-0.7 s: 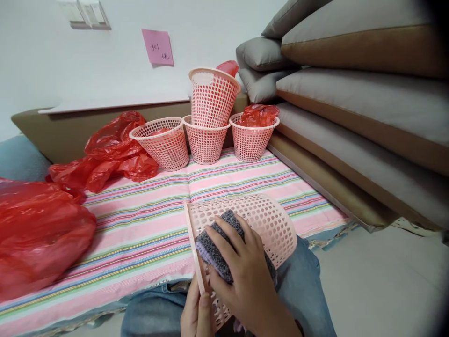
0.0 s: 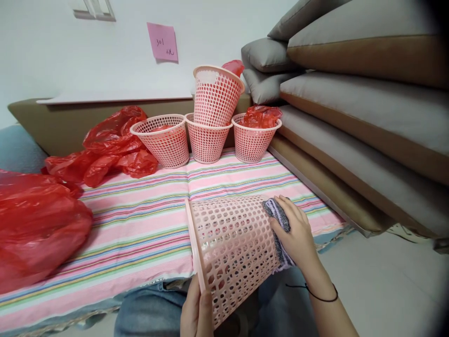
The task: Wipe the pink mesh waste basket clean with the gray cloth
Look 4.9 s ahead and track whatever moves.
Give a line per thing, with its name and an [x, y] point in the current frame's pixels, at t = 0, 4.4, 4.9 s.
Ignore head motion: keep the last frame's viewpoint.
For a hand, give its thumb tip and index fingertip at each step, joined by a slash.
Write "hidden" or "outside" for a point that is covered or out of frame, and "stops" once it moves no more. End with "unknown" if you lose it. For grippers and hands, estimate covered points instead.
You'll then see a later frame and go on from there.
pink mesh waste basket: [233, 253] [224, 246] [218, 239]
gray cloth with purple trim: [279, 232] [292, 239] [296, 255]
right hand: [274, 217]/[273, 198] [289, 226]/[288, 210] [289, 240]/[287, 223]

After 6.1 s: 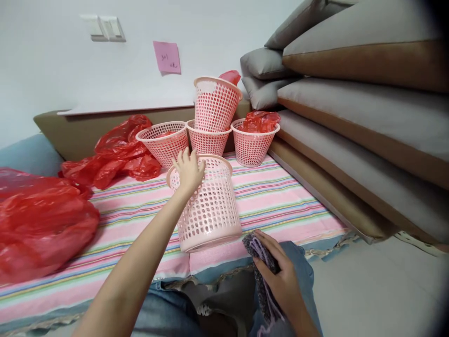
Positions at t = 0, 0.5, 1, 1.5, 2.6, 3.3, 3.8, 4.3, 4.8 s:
pink mesh waste basket: [206, 204] [206, 203] [204, 205] [195, 206] stops
gray cloth with purple trim: [262, 267] [235, 255] [228, 255] [216, 256] [218, 232] [207, 232] [210, 230] [236, 235] [209, 249]
left hand: [203, 160]/[195, 150] [214, 168]/[208, 155] [210, 169]/[202, 156] [191, 172]/[182, 161] [190, 173]/[181, 162] [188, 173]/[180, 162] [188, 173]/[180, 162] [185, 174]/[177, 163] [184, 174]/[176, 163]
right hand: [257, 255]/[253, 236] [234, 244]/[234, 228] [228, 247]/[226, 229] [217, 250]/[212, 232] [214, 224]/[219, 210] [209, 226]/[206, 210] [205, 225]/[209, 206] [237, 217]/[238, 208] [204, 248]/[210, 225]

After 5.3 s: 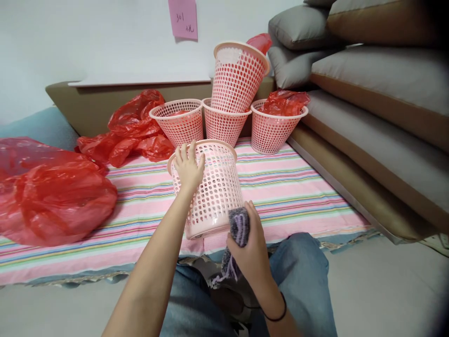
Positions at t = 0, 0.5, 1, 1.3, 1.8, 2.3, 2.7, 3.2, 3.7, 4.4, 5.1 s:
pink mesh waste basket: [209, 189] [206, 190] [206, 190] [209, 189] [206, 190] [207, 189] [207, 189] [206, 190] [204, 191] [214, 188] [228, 185]
gray cloth with purple trim: [237, 234] [224, 193] [225, 194] [263, 219] [239, 238] [237, 237] [238, 238] [237, 236] [244, 239] [253, 243] [267, 232]
left hand: [202, 155]/[193, 142] [203, 155]/[194, 142] [203, 155]/[194, 142] [201, 156]/[192, 143] [197, 157]/[188, 144] [197, 157]/[188, 143] [196, 157]/[187, 144] [196, 157]/[187, 144] [191, 156]/[182, 144] [184, 142]/[184, 149] [230, 188]/[214, 166]
right hand: [235, 233]/[244, 204] [219, 192]/[233, 169] [222, 204]/[226, 178] [259, 215]/[262, 197] [240, 247]/[242, 220] [239, 248]/[239, 221] [241, 247]/[241, 220] [240, 246]/[240, 219] [244, 243]/[247, 219] [253, 248]/[254, 223] [267, 236]/[271, 213]

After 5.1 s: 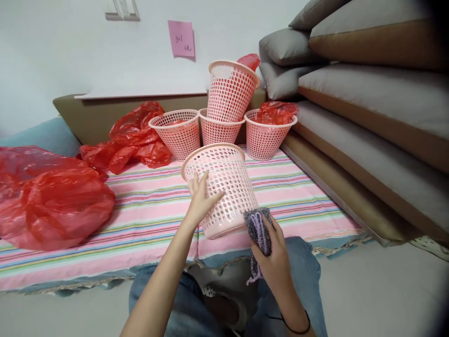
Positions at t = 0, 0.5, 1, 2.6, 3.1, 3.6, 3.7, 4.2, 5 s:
pink mesh waste basket: [221, 190] [219, 191] [217, 190] [215, 190] [214, 190] [214, 190] [214, 190] [212, 191] [209, 191]
gray cloth with purple trim: [257, 235] [253, 235] [251, 235] [246, 235] [243, 235] [243, 236] [246, 235] [246, 236] [240, 238]
left hand: [223, 193]/[208, 173] [226, 218]/[211, 181] [224, 219]/[214, 185] [219, 217]/[203, 194] unknown
right hand: [257, 239]/[261, 217] [253, 241]/[255, 218] [250, 243]/[253, 218] [246, 244]/[249, 219] [244, 246]/[246, 221] [243, 245]/[246, 220] [245, 244]/[247, 219] [246, 245]/[247, 220] [240, 249]/[241, 223]

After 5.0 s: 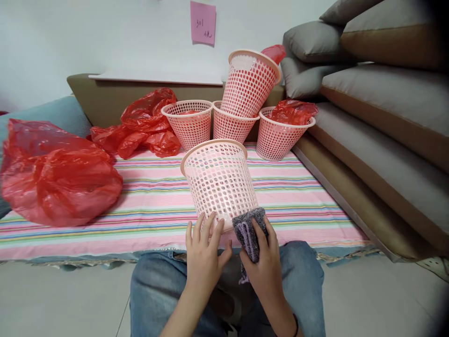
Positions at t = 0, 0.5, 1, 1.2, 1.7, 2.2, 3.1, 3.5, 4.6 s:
left hand: [224, 239]/[224, 221] [222, 239]/[223, 221] [221, 238]/[223, 221] [219, 238]/[221, 221] [219, 241]/[221, 223] [216, 236]/[214, 219] [217, 238]/[220, 220] stops

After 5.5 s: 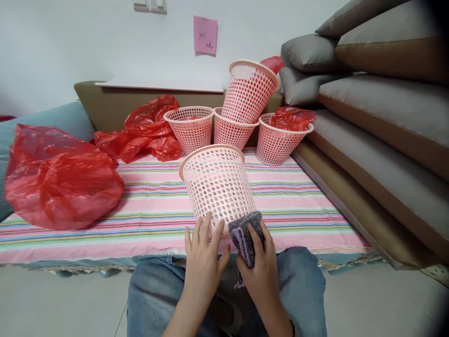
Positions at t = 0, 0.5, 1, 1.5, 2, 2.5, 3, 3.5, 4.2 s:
pink mesh waste basket: [217, 190] [218, 189] [217, 190] [214, 189] [216, 190] [216, 188] [216, 187] [215, 188] [199, 197]
left hand: [219, 244]/[224, 222] [223, 238]/[221, 217] [218, 240]/[219, 218] [214, 240]/[215, 220] [217, 240]/[221, 218] [219, 239]/[223, 218] [217, 238]/[221, 217] [215, 237]/[218, 218] [194, 257]/[188, 238]
right hand: [243, 249]/[247, 226] [244, 250]/[248, 225] [249, 248]/[254, 224] [241, 252]/[241, 224] [250, 247]/[252, 221] [240, 245]/[248, 219] [235, 241]/[239, 218] [241, 245]/[237, 220] [245, 244]/[248, 219]

